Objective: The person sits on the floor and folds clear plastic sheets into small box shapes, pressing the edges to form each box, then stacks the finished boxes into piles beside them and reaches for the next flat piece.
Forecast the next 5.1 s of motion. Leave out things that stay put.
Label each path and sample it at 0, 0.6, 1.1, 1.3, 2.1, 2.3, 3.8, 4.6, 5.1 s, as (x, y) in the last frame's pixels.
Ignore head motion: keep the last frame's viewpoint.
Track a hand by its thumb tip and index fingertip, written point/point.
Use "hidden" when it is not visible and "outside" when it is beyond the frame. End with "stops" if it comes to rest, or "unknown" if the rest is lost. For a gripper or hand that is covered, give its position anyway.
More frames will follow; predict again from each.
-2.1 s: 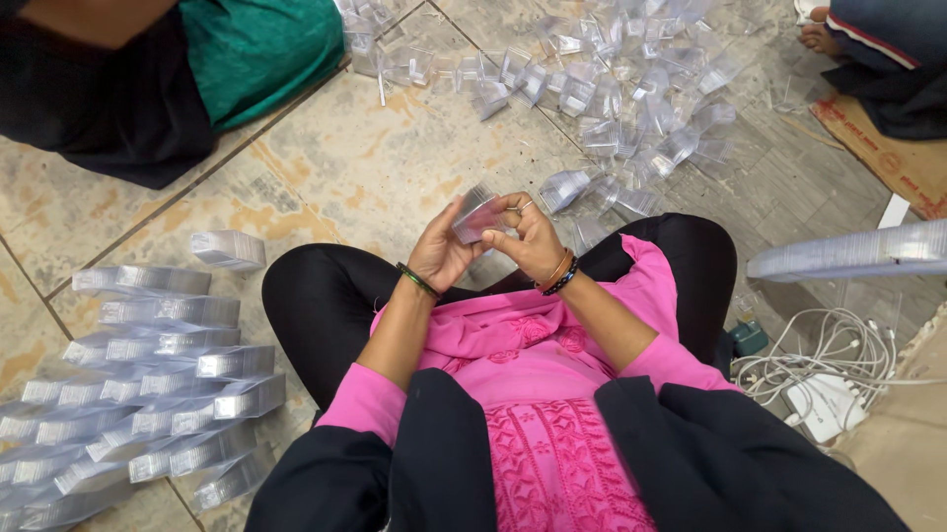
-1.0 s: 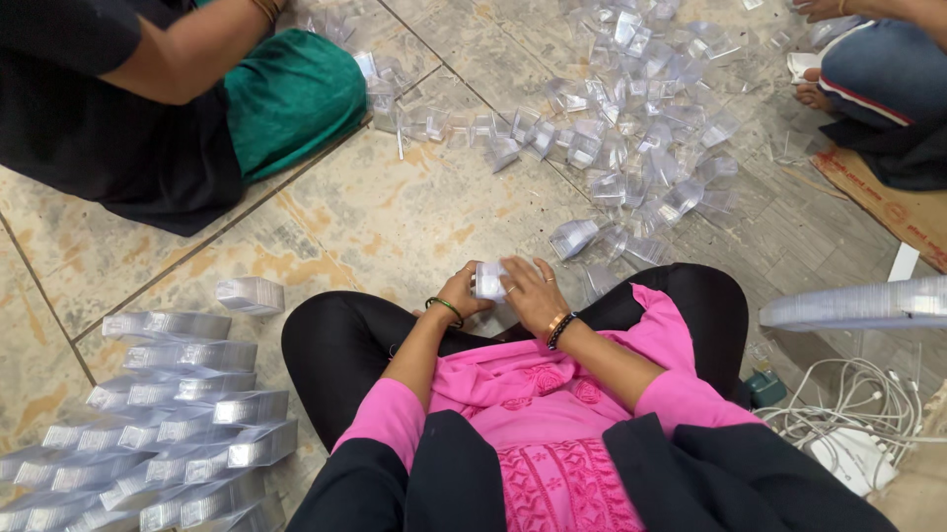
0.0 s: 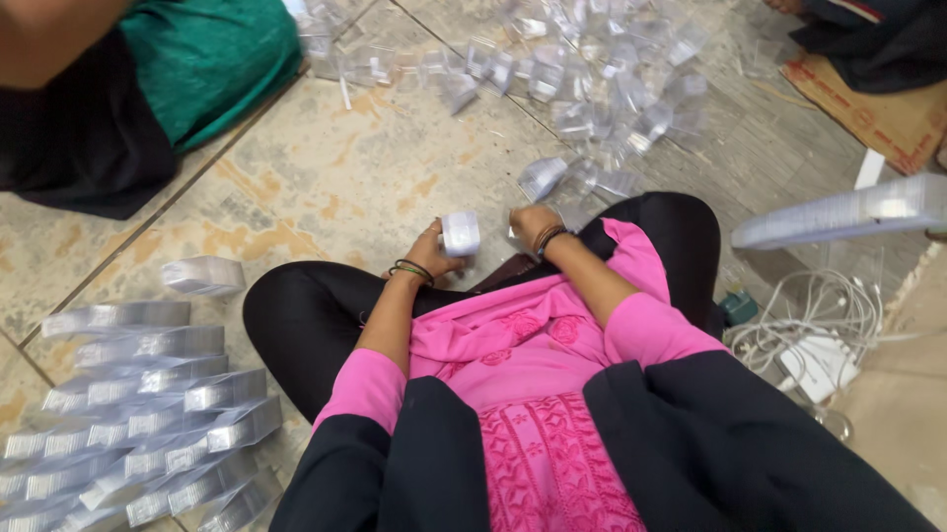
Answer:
small bunch of nested clear plastic pieces: (542, 177) (542, 177) (542, 177) (544, 179) (461, 243) (433, 242) (472, 247) (478, 254) (395, 235)
left hand: (470, 262)/(458, 216) (453, 267)/(441, 228) (434, 270)/(421, 215) (406, 241)/(384, 193) (470, 244)/(470, 202) (421, 213)/(437, 196) (489, 250)/(472, 221) (472, 242)/(474, 239) (371, 212)/(390, 202)
right hand: (509, 224)/(508, 220) outside (762, 176)/(797, 147) (546, 188)/(565, 162) (538, 179)/(546, 174) (577, 157)/(582, 150) (498, 251)/(493, 249) (508, 248)/(495, 227) (489, 229)/(473, 223)

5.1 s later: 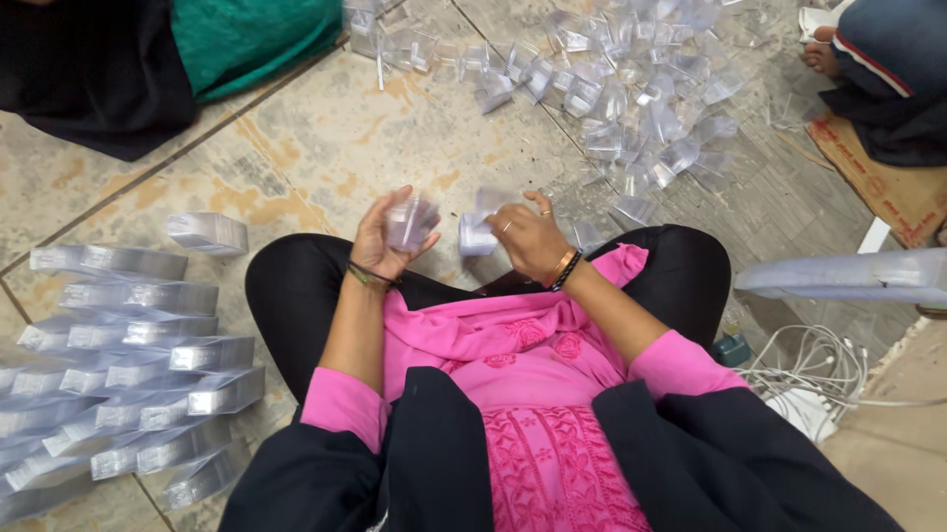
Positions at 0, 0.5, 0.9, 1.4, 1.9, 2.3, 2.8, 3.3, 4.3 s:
small bunch of nested clear plastic pieces: (410, 223) (443, 226) (460, 234) (466, 231) (472, 236) (453, 246) (468, 247) (475, 252) (462, 259)
left hand: (390, 196)/(410, 189) (444, 222)/(446, 205) (476, 248)/(473, 221) (460, 229)/(460, 210) (465, 232)/(471, 239) (452, 221)/(461, 219) (474, 237)/(474, 225) (487, 244)/(481, 229) (475, 238)/(476, 238)
right hand: (505, 233)/(492, 225) (489, 231)/(489, 208) (484, 255)/(473, 247) (497, 238)/(488, 226) (502, 240)/(498, 224) (516, 218)/(507, 207) (508, 236)/(494, 234) (499, 250)/(486, 248) (534, 224)/(532, 214)

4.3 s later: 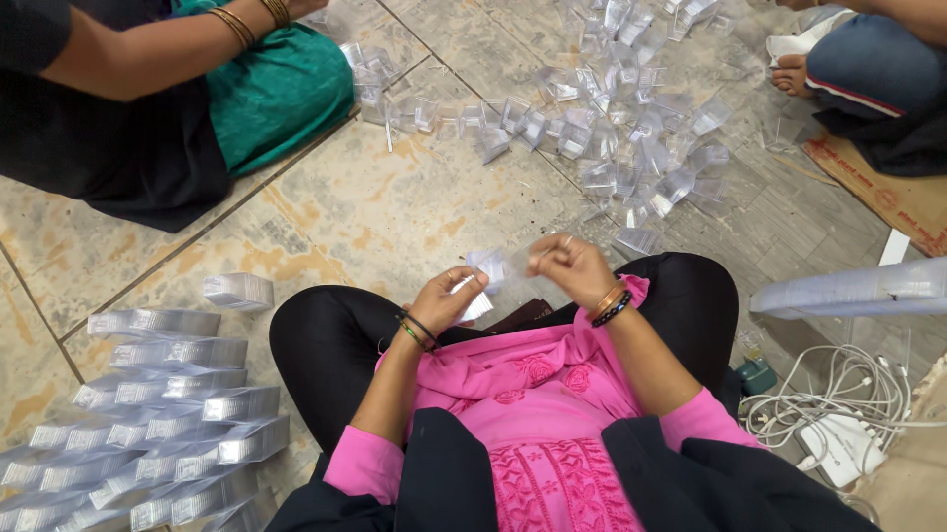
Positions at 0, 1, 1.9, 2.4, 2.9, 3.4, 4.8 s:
small bunch of nested clear plastic pieces: (472, 300) (488, 306) (532, 303) (539, 303) (536, 301) (528, 306) (437, 270)
clear plastic box piece: (516, 263) outside hidden hidden hidden hidden hidden
left hand: (480, 279)/(482, 279) (484, 292)/(496, 270) (544, 312)/(541, 277) (545, 315)/(541, 282) (544, 318)/(535, 280) (527, 303)/(530, 302) (455, 300)/(456, 270)
right hand: (535, 262)/(533, 253) (945, 290)/(936, 283) (613, 275)/(621, 252) (568, 300)/(561, 277) (560, 319)/(559, 281) (561, 315)/(562, 290) (499, 280)/(497, 264)

